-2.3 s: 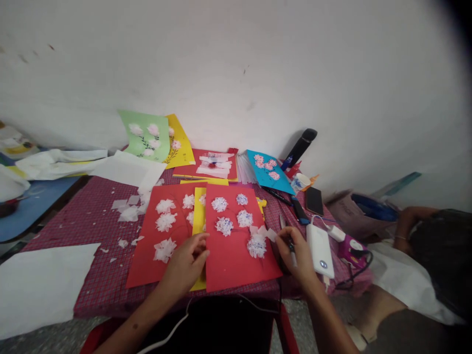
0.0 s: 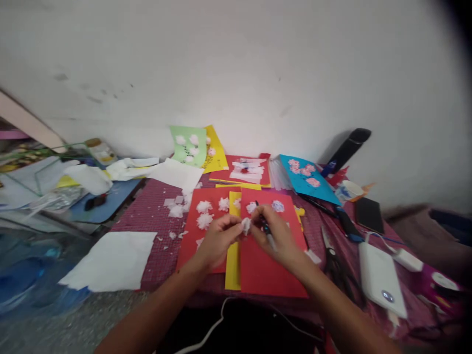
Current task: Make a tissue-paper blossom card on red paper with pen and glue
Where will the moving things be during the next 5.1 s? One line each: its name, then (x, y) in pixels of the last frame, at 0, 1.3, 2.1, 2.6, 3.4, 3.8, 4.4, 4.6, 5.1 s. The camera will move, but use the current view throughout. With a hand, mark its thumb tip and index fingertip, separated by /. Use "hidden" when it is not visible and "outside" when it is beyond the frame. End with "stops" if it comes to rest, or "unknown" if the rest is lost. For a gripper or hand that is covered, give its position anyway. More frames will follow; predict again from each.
black and grey pen: (268, 233) (340, 282) (341, 265) (205, 252) (323, 296) (297, 286) (290, 285) (291, 285) (309, 288)
left hand: (247, 227)/(246, 228) (231, 287)/(240, 281) (238, 282)/(249, 267) (203, 247)/(200, 242) (250, 299)/(261, 282) (246, 300)/(251, 300) (254, 294)/(256, 280) (253, 292)/(253, 282) (243, 279)/(248, 267)
right hand: (253, 226)/(254, 223) (328, 266)/(331, 261) (316, 249)/(323, 249) (198, 256)/(199, 240) (300, 282)/(293, 271) (280, 273)/(275, 265) (278, 276)/(274, 264) (277, 275)/(274, 263) (294, 278)/(292, 269)

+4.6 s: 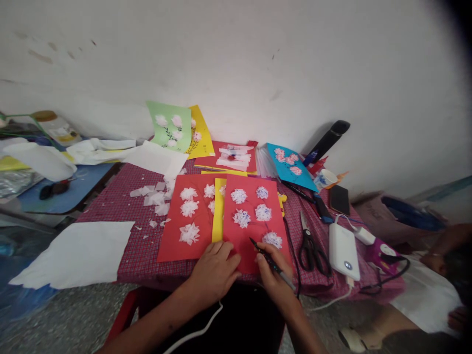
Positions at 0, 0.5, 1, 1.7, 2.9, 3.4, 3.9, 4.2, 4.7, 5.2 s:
black and grey pen: (272, 264) (288, 265) (258, 253) (252, 251) (254, 248) (254, 248) (257, 248) (256, 250) (255, 252) (317, 288)
left hand: (237, 272)/(237, 263) (228, 262)/(233, 251) (224, 248)/(222, 249) (223, 249)/(221, 250) (224, 249)/(221, 250) (224, 248)/(221, 250) (224, 249)/(220, 251) (224, 249)/(221, 250) (224, 248)/(221, 250) (223, 251)/(222, 247)
right hand: (260, 255)/(258, 245) (275, 257)/(273, 249) (250, 248)/(245, 241) (245, 248)/(240, 241) (247, 244)/(242, 239) (247, 244)/(243, 240) (249, 244)/(244, 241) (248, 246)/(244, 244) (246, 247)/(242, 248) (298, 274)/(297, 265)

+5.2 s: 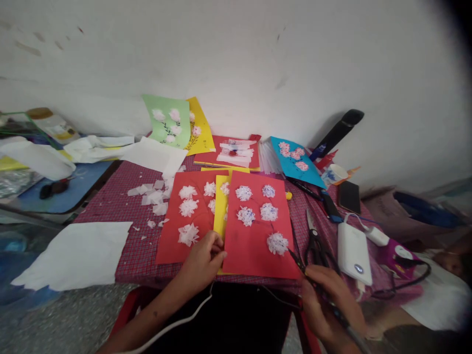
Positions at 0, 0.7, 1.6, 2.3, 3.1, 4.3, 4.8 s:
black and grey pen: (326, 299) (314, 292) (319, 295) (322, 288) (309, 283) (403, 238) (371, 235)
red card with blue-speckled blossoms: (258, 222) (258, 222) (258, 222) (258, 222) (260, 223) (293, 186) (279, 184)
left hand: (223, 253)/(222, 249) (188, 245)/(190, 249) (178, 244)/(175, 252) (139, 232)/(130, 234) (229, 243)/(230, 233) (263, 195)/(264, 196) (246, 198)/(249, 195)
right hand: (304, 281)/(303, 272) (292, 279)/(292, 271) (299, 282)/(300, 275) (307, 273)/(302, 265) (296, 269)/(295, 253) (357, 216)/(372, 207) (335, 218)/(347, 209)

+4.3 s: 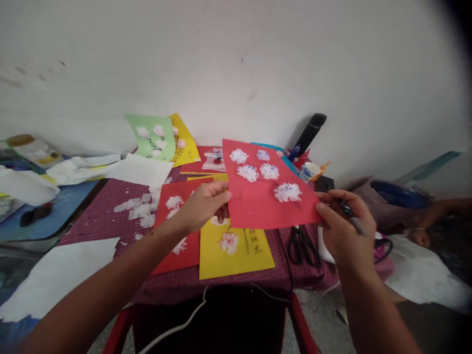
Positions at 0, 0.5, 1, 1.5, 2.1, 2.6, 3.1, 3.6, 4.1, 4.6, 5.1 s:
black and grey pen: (351, 217) (329, 219) (289, 243) (252, 256) (240, 248) (239, 249) (241, 247) (244, 248) (243, 246) (254, 247) (247, 247)
red card with blue-speckled blossoms: (265, 185) (255, 185) (239, 210) (236, 217) stops
left hand: (235, 195)/(238, 196) (223, 200)/(227, 198) (215, 227)/(215, 228) (212, 236)/(211, 239) (211, 233)/(207, 238) stops
right hand: (317, 204)/(328, 195) (301, 209)/(310, 200) (277, 240)/(279, 230) (245, 252)/(238, 239) (234, 246)/(227, 241) (233, 248)/(226, 242) (234, 244)/(229, 240) (236, 245)/(231, 243) (236, 244)/(231, 240) (245, 242)/(240, 236) (241, 244)/(235, 237)

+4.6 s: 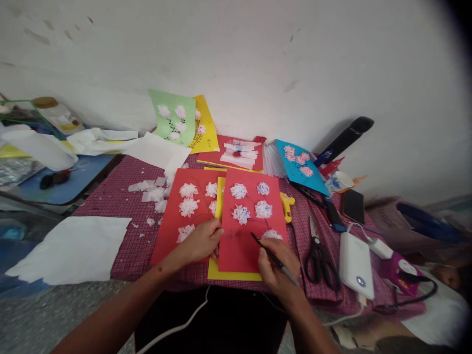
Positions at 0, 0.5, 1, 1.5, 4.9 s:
black and grey pen: (274, 259) (264, 255) (264, 259) (267, 255) hidden
red card with blue-speckled blossoms: (252, 219) (252, 219) (252, 219) (252, 219) (138, 138)
left hand: (224, 231)/(220, 236) (223, 231)/(221, 237) (224, 232)/(221, 237) (224, 231)/(220, 237) (117, 150)/(117, 143)

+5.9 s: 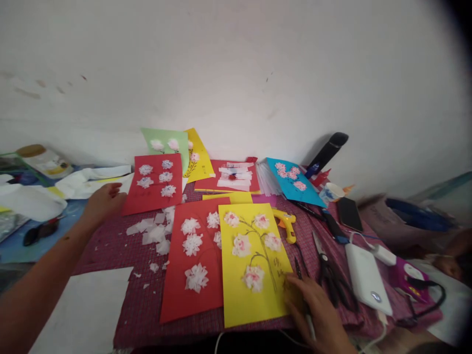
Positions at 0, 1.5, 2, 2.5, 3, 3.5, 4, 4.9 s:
black and grey pen: (305, 300) hidden hidden (299, 264) (190, 178) (183, 178) (269, 260) (256, 263)
yellow card with pink blossoms and stem: (256, 259) (253, 270) (250, 279) (234, 265) (154, 188) (145, 181) (142, 184) (142, 184)
left hand: (128, 194)/(125, 186) (231, 269)/(236, 244) (222, 274)/(226, 253) (200, 274)/(207, 250) (133, 199)/(137, 188) (115, 188)/(117, 181) (151, 265)/(149, 271) (180, 273)/(183, 261)

